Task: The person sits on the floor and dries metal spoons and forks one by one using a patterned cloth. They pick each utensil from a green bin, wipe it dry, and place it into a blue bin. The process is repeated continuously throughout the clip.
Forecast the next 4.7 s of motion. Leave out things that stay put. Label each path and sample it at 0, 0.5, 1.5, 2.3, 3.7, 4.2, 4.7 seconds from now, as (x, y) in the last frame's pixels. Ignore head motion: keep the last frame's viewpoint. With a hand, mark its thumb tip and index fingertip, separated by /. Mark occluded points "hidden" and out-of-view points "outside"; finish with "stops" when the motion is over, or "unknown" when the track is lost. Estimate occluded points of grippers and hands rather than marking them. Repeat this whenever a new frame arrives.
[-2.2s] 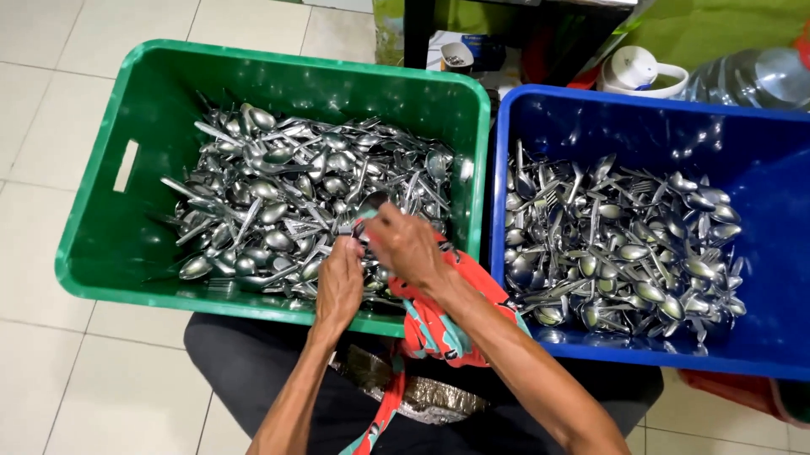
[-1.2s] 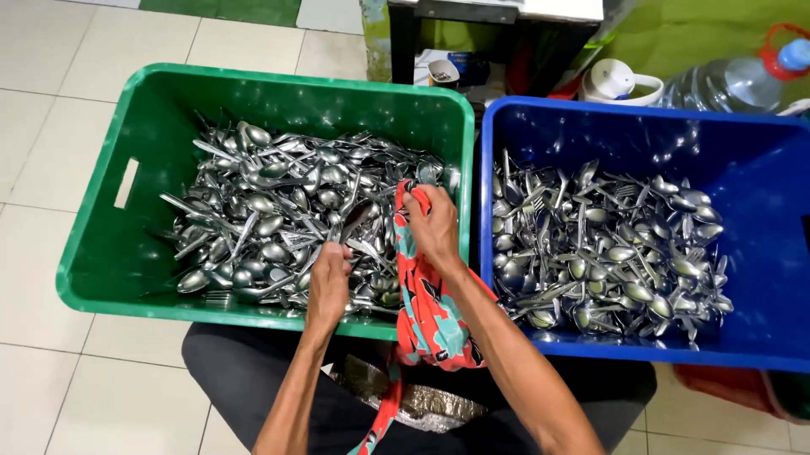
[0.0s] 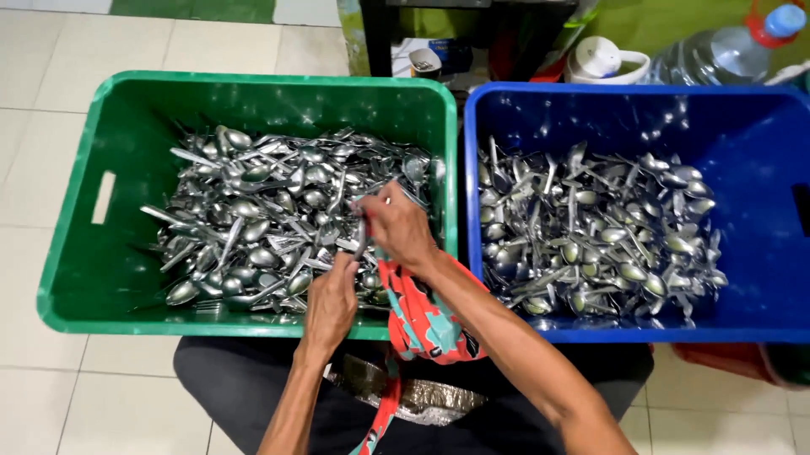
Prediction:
red and teal patterned cloth: (425, 310) (419, 302) (418, 310) (413, 327) (430, 320) (417, 309) (431, 326)
metal spoon: (361, 235) (359, 236) (328, 234) (316, 232) (325, 244) (339, 229) (287, 233)
left hand: (351, 266)/(355, 270) (358, 260)/(359, 258) (315, 208)/(321, 214) (288, 179)/(303, 171) (299, 186)/(325, 192) (321, 193)/(371, 208) (246, 197)/(274, 210)
right hand: (359, 213)/(354, 213) (356, 214)/(360, 224) (351, 260)/(358, 275) (337, 296)/(345, 299) (349, 269)/(347, 266) (352, 222)/(350, 224) (368, 301)/(368, 297)

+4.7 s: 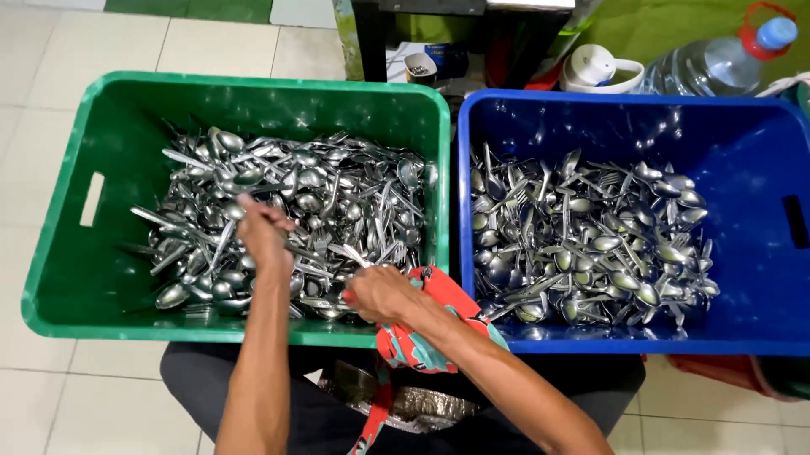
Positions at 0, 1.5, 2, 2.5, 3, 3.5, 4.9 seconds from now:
red and teal patterned cloth: (424, 331) (423, 336) (415, 341) (420, 329) (409, 301) (403, 303) (413, 317)
metal spoon: hidden hidden hidden (356, 184) (345, 202) (356, 222) (348, 217)
left hand: (240, 199)/(269, 213) (374, 200)/(378, 198) (400, 230)/(406, 230) (337, 162)/(338, 161) (336, 175)/(354, 176) (333, 171)/(359, 157) (338, 166)/(347, 166)
right hand: (361, 305)/(362, 302) (364, 296)/(368, 295) (358, 293)/(361, 298) (351, 282)/(351, 277) (361, 202)/(357, 192) (354, 199)/(351, 186) (353, 260)/(351, 253)

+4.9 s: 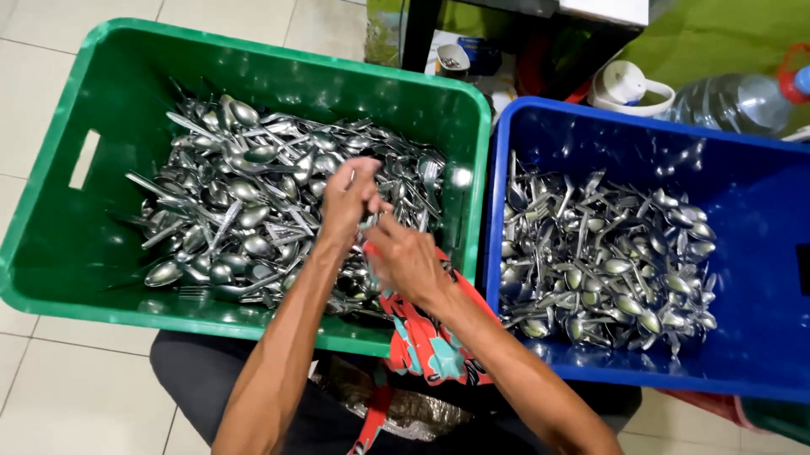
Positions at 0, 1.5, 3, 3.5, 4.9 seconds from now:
red and teal patterned cloth: (428, 329) (425, 331) (429, 336) (423, 334) (413, 335)
metal spoon: (368, 217) (374, 232) (336, 221) (345, 223) (549, 226)
left hand: (364, 162)/(372, 163) (381, 199)/(399, 227) (318, 180)/(332, 183) (332, 176)/(340, 195) (446, 160)/(448, 140)
right hand: (368, 263)/(368, 255) (386, 220)/(381, 208) (360, 271)/(360, 272) (359, 270)/(360, 247) (367, 298)/(373, 299)

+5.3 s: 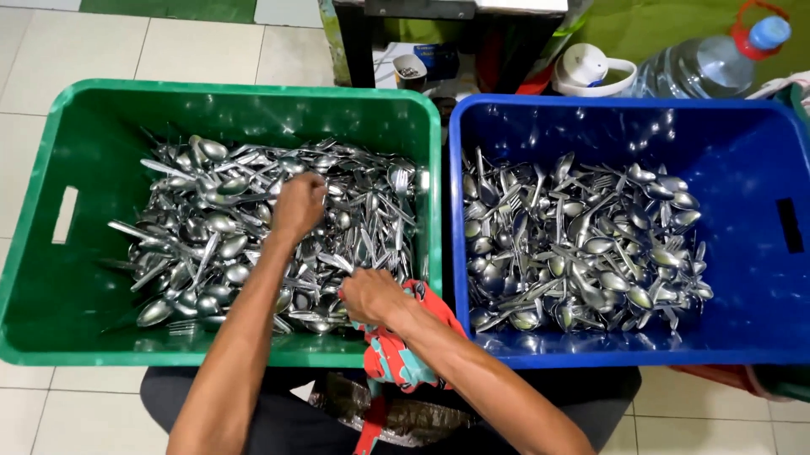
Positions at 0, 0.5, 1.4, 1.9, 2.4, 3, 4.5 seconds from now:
red and teal patterned cloth: (402, 348) (404, 350) (405, 319) (406, 326) (399, 311) (398, 324) (403, 312)
metal spoon: hidden hidden (342, 246) (347, 244) (355, 229) (330, 227) (347, 226)
left hand: (329, 192)/(330, 187) (371, 182)/(368, 192) (329, 260)/(343, 265) (335, 263)/(349, 268) (341, 266)/(358, 273) (328, 222)/(340, 215) (341, 227)/(347, 219)
right hand: (354, 306)/(360, 306) (357, 295)/(362, 300) (368, 221)/(361, 212) (364, 231)/(365, 224) (374, 195)/(370, 215) (332, 262)/(360, 270) (372, 216)/(370, 214)

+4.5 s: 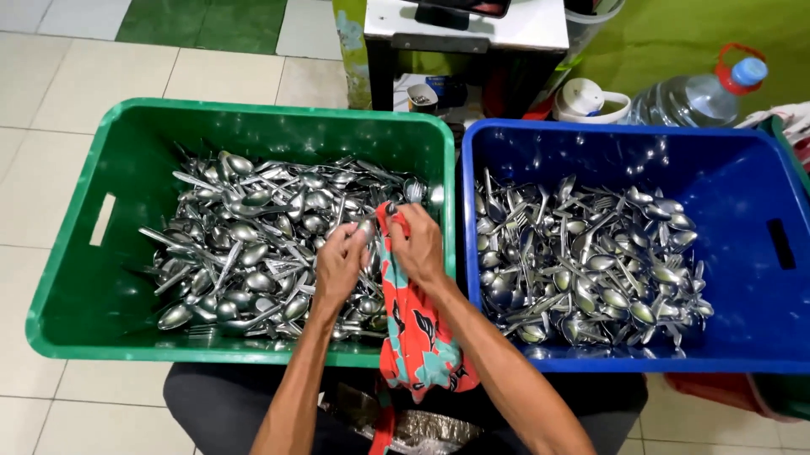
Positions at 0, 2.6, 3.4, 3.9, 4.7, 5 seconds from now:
red and teal patterned cloth: (415, 318) (408, 361) (415, 355) (409, 347) (415, 331) (415, 333)
metal spoon: hidden hidden hidden (270, 237) (360, 241) (361, 235)
left hand: (359, 234)/(364, 227) (336, 364)/(329, 393) (259, 198)/(263, 192) (254, 262)/(243, 258) (344, 263)/(359, 273) (350, 261)/(365, 270)
right hand: (387, 226)/(386, 223) (367, 303)/(375, 308) (370, 308)/(376, 305) (366, 289)/(365, 281) (382, 230)/(375, 224) (367, 245)/(360, 245)

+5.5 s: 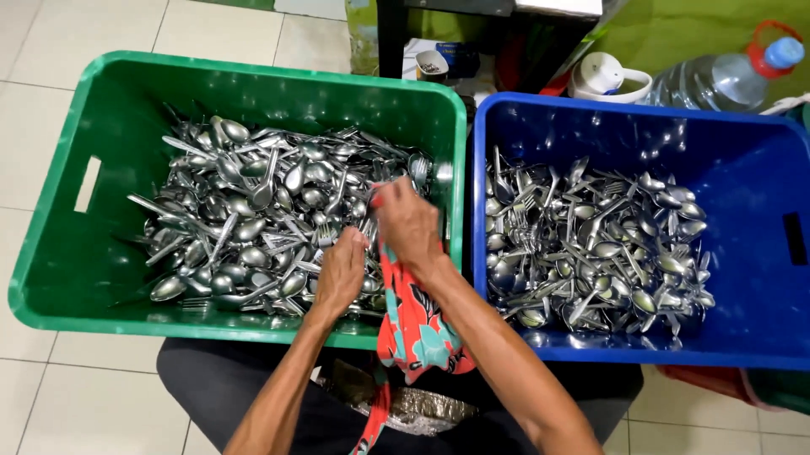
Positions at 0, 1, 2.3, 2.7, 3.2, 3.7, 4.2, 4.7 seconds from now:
red and teal patterned cloth: (415, 316) (416, 296) (406, 312) (408, 333) (408, 326) (405, 310) (403, 308) (404, 315)
metal spoon: (368, 221) (374, 210) (354, 203) (314, 209) (330, 218) (343, 205) (331, 201) (346, 219)
left hand: (354, 241)/(367, 253) (358, 236)/(374, 249) (348, 179)/(375, 182) (288, 174)/(315, 180) (307, 179)/(328, 191) (345, 206)/(347, 207) (323, 193)/(329, 185) (350, 206)/(357, 201)
right hand: (385, 205)/(382, 202) (403, 182)/(391, 191) (359, 217)/(355, 199) (347, 268)/(337, 258) (362, 264)/(361, 251) (355, 210)/(361, 199) (369, 224)/(364, 240) (357, 240)/(351, 215)

